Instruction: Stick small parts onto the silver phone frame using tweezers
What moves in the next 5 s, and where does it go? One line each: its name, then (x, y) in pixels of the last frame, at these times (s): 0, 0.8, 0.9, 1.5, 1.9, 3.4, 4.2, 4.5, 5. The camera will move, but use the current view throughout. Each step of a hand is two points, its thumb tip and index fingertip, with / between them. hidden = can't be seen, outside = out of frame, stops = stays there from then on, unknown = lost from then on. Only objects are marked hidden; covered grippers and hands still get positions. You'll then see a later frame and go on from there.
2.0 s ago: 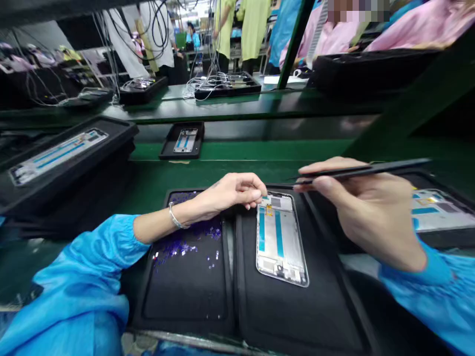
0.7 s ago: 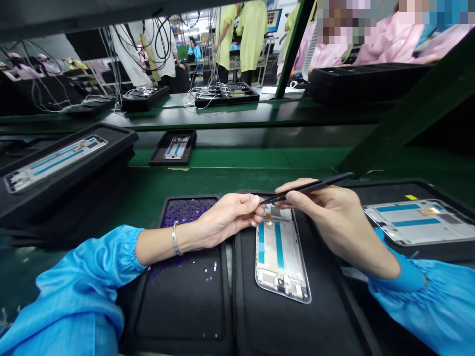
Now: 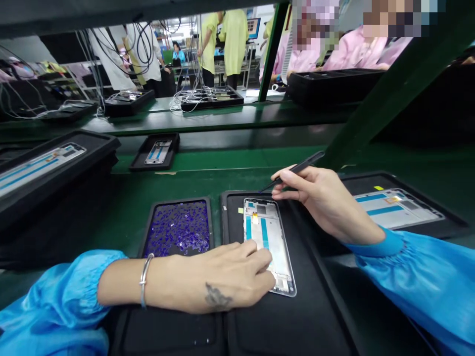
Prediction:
black tweezers: (293, 172) (276, 194) (276, 194) (274, 200) (276, 193) stops
left hand: (249, 281)/(250, 284) (255, 314)/(253, 296) (252, 318)/(252, 297) (253, 315)/(253, 297) (252, 324)/(252, 299) (247, 323)/(253, 297) (248, 321)/(253, 299) stops
right hand: (278, 172)/(273, 179) (263, 199)/(261, 200) (263, 199)/(261, 201) (262, 205)/(256, 201) (262, 198)/(259, 197) stops

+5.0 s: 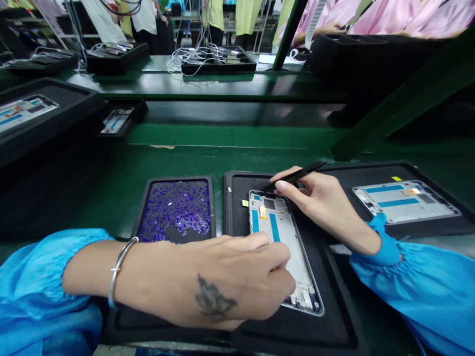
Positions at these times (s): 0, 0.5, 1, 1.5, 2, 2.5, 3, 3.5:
black tweezers: (294, 177) (294, 177) (293, 176) (292, 178) (294, 175) (294, 175) (313, 164) (341, 201)
left hand: (252, 305)/(258, 286) (252, 303)/(260, 285) (252, 307)/(256, 288) (250, 306)/(255, 288) (250, 309)/(256, 289) (251, 309)/(259, 287) (261, 301)/(256, 296) (233, 234)/(224, 221)
right hand: (275, 181)/(271, 181) (275, 182)/(273, 182) (276, 182)/(271, 181) (275, 185)/(270, 183) (276, 181)/(271, 182) (275, 181)/(271, 180) (293, 170)/(287, 171) (321, 199)/(306, 193)

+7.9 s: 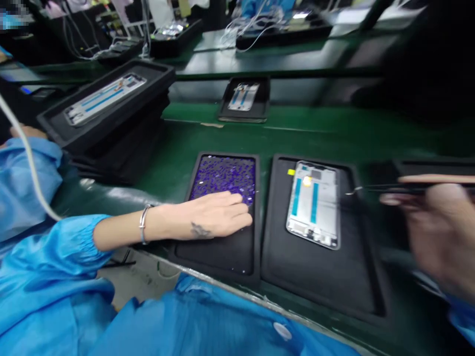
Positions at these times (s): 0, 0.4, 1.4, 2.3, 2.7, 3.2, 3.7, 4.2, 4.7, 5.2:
black tweezers: (416, 188) outside (411, 160) (387, 160) (358, 177) (354, 178) (352, 175) stops
left hand: (238, 217)/(238, 222) (354, 178)/(341, 181) (350, 176)/(331, 191) (296, 247)/(303, 247) (300, 277)/(299, 269) (295, 269)/(294, 271) (299, 270)/(297, 272) (298, 275)/(297, 272) (296, 271)/(299, 271) (293, 267)/(296, 271)
right hand: (425, 176)/(408, 172) outside/(459, 133) (385, 160)/(360, 165) (355, 161)/(347, 164) (334, 179)/(326, 180) (330, 181)/(324, 185) (331, 176)/(323, 177) stops

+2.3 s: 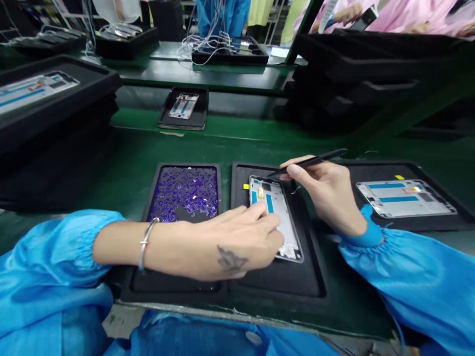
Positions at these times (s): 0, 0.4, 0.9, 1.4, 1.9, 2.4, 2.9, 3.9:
black tweezers: (306, 163) (290, 177) (288, 179) (287, 176) stops
left hand: (250, 248)/(256, 245) (254, 278)/(253, 270) (249, 271)/(249, 273) (252, 272)/(252, 273) (252, 276)/(251, 274) (250, 273)/(253, 272) (248, 270)/(251, 272) (258, 268)/(251, 267)
right hand: (287, 165)/(283, 167) (275, 180)/(270, 181) (273, 183)/(269, 186) (273, 178)/(268, 179) stops

